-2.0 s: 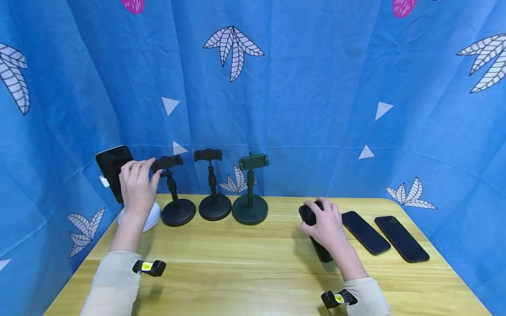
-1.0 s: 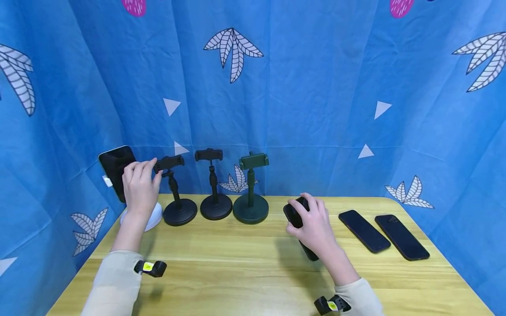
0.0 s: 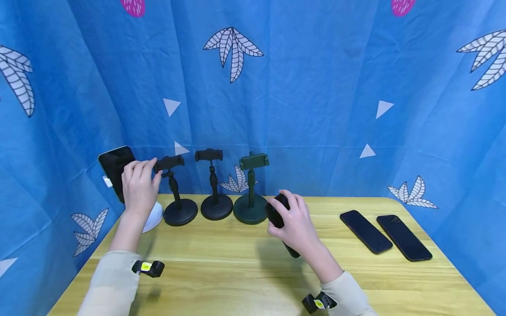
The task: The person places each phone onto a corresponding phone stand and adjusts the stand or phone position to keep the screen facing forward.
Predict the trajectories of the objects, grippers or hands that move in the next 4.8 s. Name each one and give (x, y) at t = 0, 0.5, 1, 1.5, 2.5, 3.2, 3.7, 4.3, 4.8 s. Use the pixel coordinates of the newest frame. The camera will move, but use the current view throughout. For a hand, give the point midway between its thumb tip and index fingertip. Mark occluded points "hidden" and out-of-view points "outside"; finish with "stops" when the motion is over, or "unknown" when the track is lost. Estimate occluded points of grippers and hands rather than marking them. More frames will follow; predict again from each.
black smartphone: (285, 226) (274, 222) (260, 217) (245, 210) (216, 196) (209, 189) (200, 186) (193, 180) (186, 175)
right hand: (271, 210) (260, 207) (247, 203) (231, 197) (204, 184) (196, 177) (188, 176) (183, 170) (176, 166)

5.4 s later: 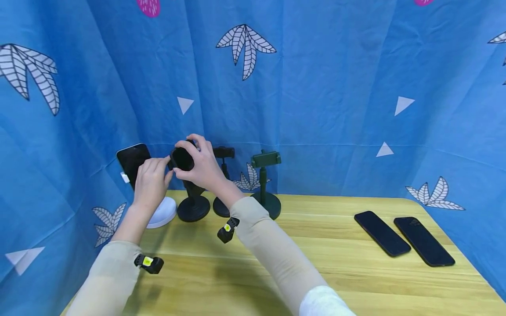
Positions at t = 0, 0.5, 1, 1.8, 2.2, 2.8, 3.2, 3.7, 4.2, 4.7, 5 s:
black smartphone: (189, 168) (185, 166) (182, 164) (183, 162) stops
right hand: (179, 158) (176, 151) (175, 150) (174, 148) stops

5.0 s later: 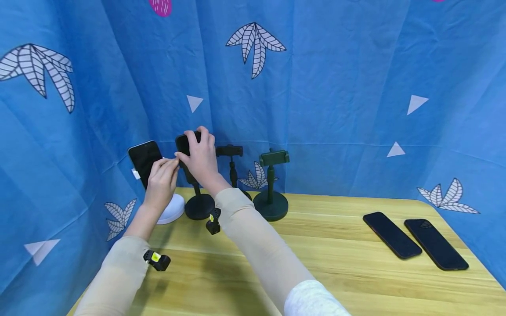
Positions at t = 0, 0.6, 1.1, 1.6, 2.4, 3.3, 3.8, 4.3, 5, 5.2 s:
left hand: (181, 163) (181, 163) (182, 165) (182, 166) (180, 173) (191, 176) (210, 177) (217, 170) (223, 159) (223, 156)
right hand: (184, 143) (185, 143) (185, 144) (191, 147) (205, 165) (235, 180) (253, 185) (278, 195) (318, 194) (331, 194)

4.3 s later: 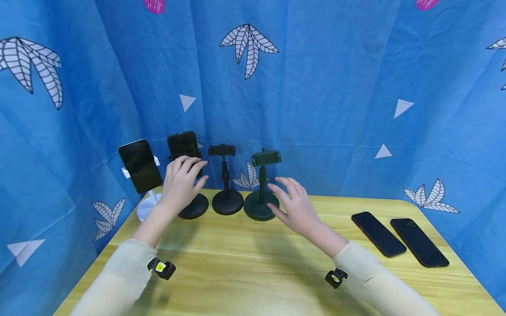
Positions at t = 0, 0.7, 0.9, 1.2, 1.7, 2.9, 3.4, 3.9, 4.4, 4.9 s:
left hand: (210, 170) (215, 159) (216, 155) (215, 153) stops
right hand: (269, 195) (308, 193) (321, 194) (334, 194) (354, 195) (361, 204) (357, 208) (358, 214) stops

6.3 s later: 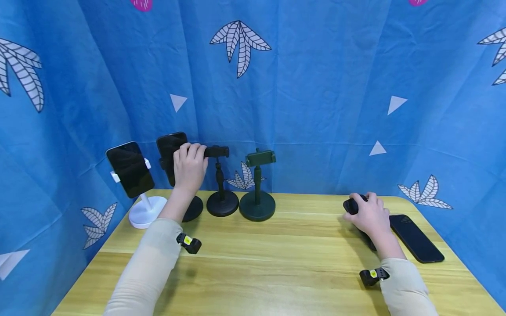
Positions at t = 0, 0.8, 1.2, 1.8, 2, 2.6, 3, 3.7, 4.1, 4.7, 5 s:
dark blue-edged smartphone: (365, 224) (354, 217) (343, 213) (321, 209) (310, 209) (283, 207) (269, 206) (251, 200) (242, 193) (232, 184) (227, 179)
right hand: (347, 204) (340, 198) (330, 194) (308, 191) (297, 191) (269, 192) (257, 189) (241, 185) (232, 180) (222, 170) (218, 167)

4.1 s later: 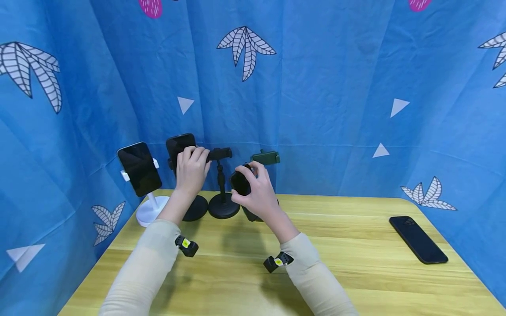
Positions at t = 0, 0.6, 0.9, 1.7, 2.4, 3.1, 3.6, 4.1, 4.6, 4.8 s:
dark blue-edged smartphone: (247, 192) (237, 183) (233, 179) (227, 166) (222, 161) (219, 159) (223, 157) stops
right hand: (237, 180) (228, 170) (224, 167) (220, 153) (216, 145) (214, 142) (216, 140) stops

